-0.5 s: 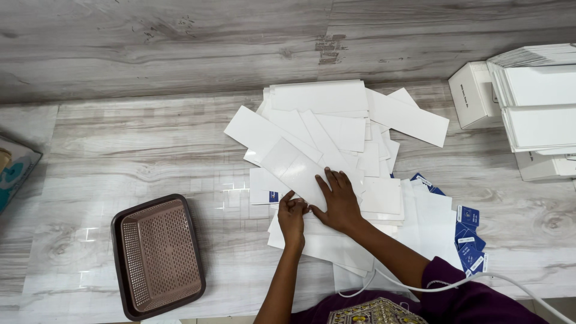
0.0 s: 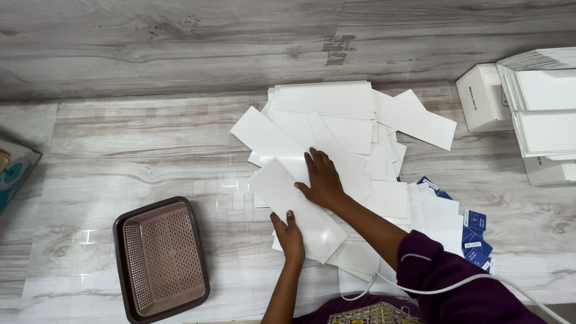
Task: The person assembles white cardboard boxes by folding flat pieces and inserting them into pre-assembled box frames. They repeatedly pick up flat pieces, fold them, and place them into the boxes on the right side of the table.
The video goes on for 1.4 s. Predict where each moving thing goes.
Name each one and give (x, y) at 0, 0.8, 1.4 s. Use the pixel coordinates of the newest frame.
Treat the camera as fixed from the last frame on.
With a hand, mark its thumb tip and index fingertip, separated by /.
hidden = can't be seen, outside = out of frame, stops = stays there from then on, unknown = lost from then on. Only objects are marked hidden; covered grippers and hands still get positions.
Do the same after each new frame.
flat white cardboard piece: (297, 210) (304, 217) (297, 223)
flat white cardboard piece: (278, 149) (324, 153) (298, 210)
flat white cardboard piece: hidden (307, 177) (320, 177)
left hand: (289, 213)/(282, 208) (293, 218)/(289, 212) (303, 218)/(283, 209)
right hand: (297, 185)/(308, 154) (341, 179)/(348, 177) (326, 202)/(344, 192)

